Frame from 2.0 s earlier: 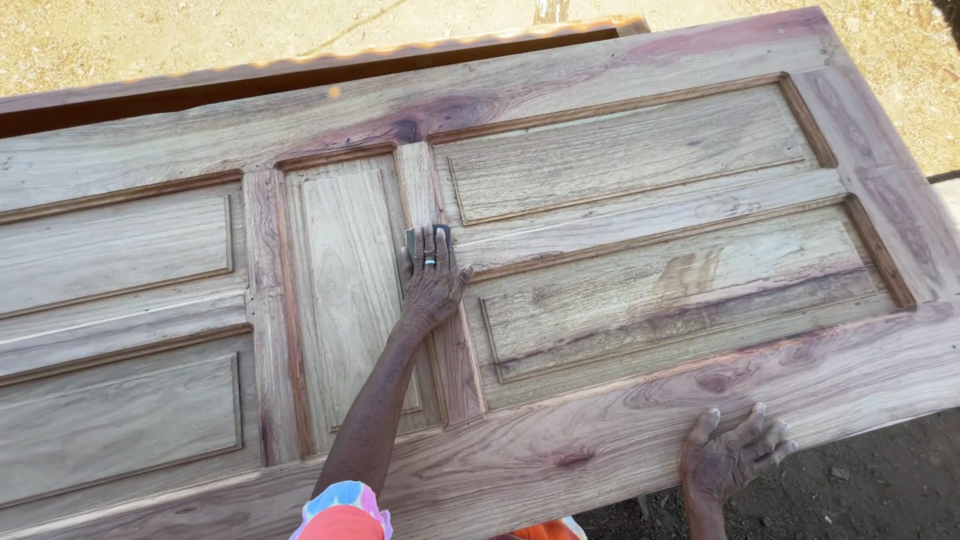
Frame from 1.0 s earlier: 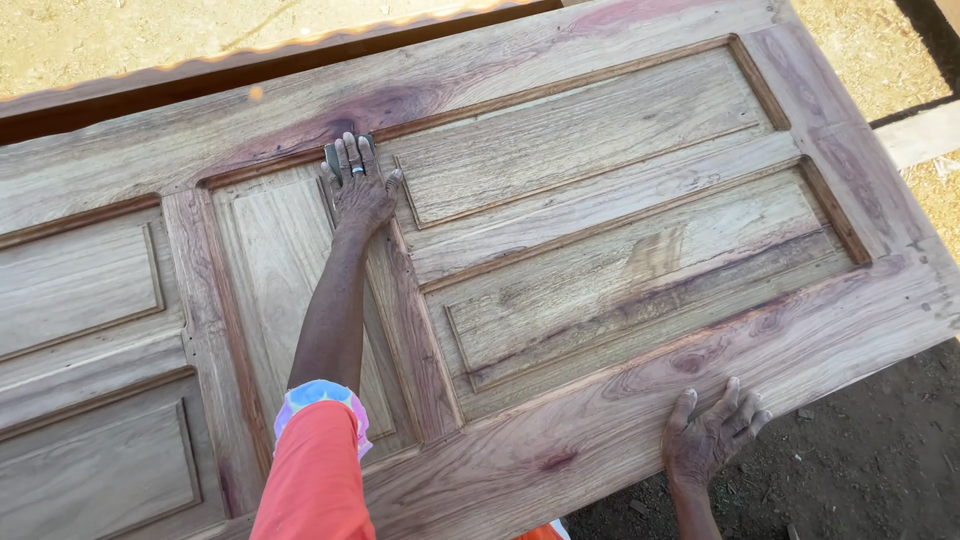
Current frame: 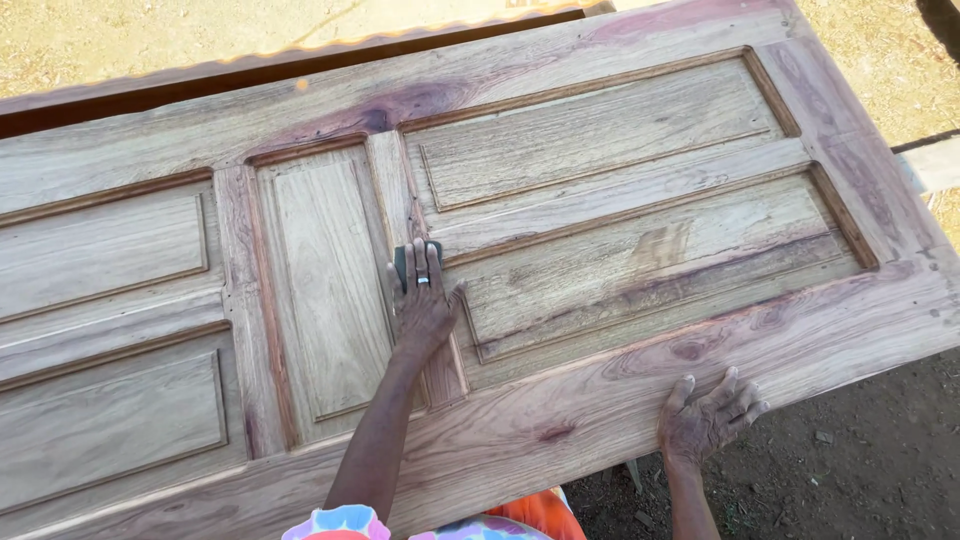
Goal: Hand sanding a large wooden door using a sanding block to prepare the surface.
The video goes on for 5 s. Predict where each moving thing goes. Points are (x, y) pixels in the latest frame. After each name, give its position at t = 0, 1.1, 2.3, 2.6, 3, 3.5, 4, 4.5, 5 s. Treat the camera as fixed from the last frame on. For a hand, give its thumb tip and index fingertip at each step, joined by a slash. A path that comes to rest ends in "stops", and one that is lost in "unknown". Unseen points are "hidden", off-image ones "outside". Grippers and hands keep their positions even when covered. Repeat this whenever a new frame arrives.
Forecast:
dark sanding block: (418, 261) (380, 161) (395, 227) (375, 192) (359, 174) (464, 346) (445, 346) (466, 318) (462, 321)
left hand: (465, 285)/(428, 246) (428, 177)/(390, 147) (431, 242)/(401, 212) (416, 206)/(386, 176) (406, 183)/(368, 155) (499, 383)/(475, 331) (489, 375)/(456, 329) (506, 363)/(481, 306) (479, 362)/(482, 316)
right hand: (686, 380)/(737, 373) (688, 386)/(740, 376) (691, 392)/(743, 380) (687, 391)/(739, 380) (688, 394)/(740, 379) (706, 391)/(760, 382) (689, 385)/(744, 373) (690, 387)/(746, 375) (687, 393)/(743, 382)

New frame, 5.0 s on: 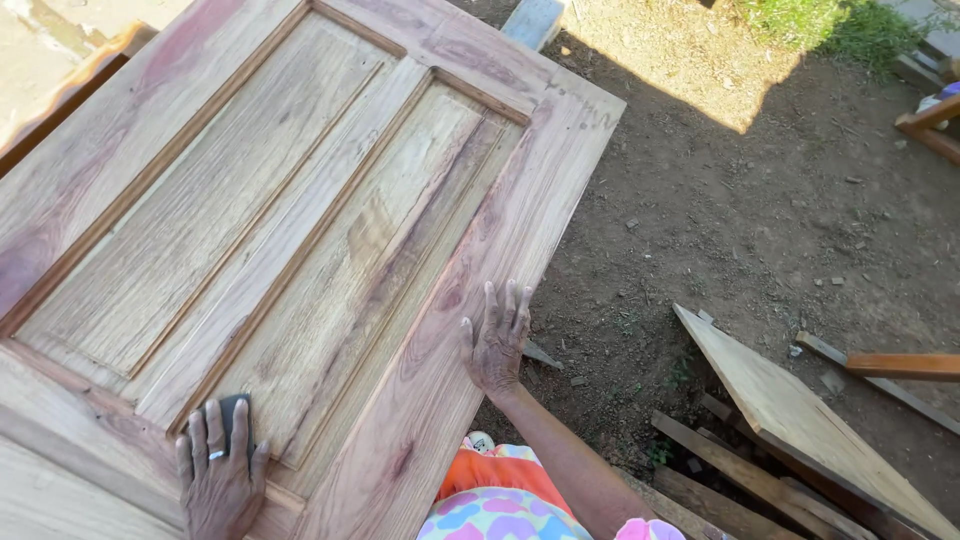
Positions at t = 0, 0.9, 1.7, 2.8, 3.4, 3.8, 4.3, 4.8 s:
dark sanding block: (219, 422) (344, 324) (436, 182) (337, 273) (387, 214) (254, 390) (342, 281) (415, 187)
left hand: (270, 440)/(240, 399) (373, 364)/(369, 316) (467, 216)/(454, 178) (383, 303)/(346, 257) (413, 236)/(394, 199) (304, 393)/(253, 370) (384, 304)/(342, 266) (452, 208)/(422, 171)
right hand: (467, 319)/(495, 281) (487, 266)/(519, 229) (484, 263)/(515, 226) (494, 259)/(525, 223) (498, 256)/(530, 220) (498, 259)/(533, 223) (494, 265)/(527, 229) (494, 267)/(525, 230)

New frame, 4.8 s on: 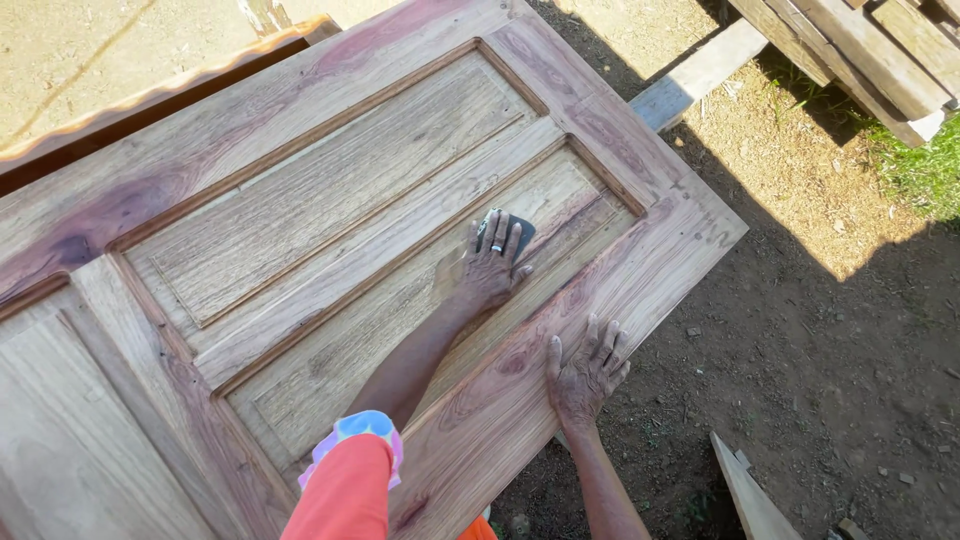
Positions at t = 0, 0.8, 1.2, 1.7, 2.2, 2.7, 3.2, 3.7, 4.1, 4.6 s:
dark sanding block: (504, 235) (334, 358) (491, 267) (536, 241) (312, 421) (462, 303) (547, 230) (387, 333) (317, 374) (514, 263)
left hand: (531, 268)/(516, 223) (376, 379)/(342, 339) (511, 299)/(502, 257) (547, 273)/(546, 234) (321, 460)/(333, 412) (464, 336)/(483, 301) (553, 261)/(565, 229) (398, 367)/(401, 324) (341, 396)/(327, 352) (524, 291)/(527, 255)
right hand: (554, 340)/(597, 316) (552, 343)/(597, 322) (550, 340)/(595, 316) (545, 340)/(588, 315) (534, 342)/(579, 318) (536, 341)/(581, 319) (540, 341)/(585, 317) (536, 340)/(579, 317) (536, 344)/(583, 321) (539, 364)/(583, 329)

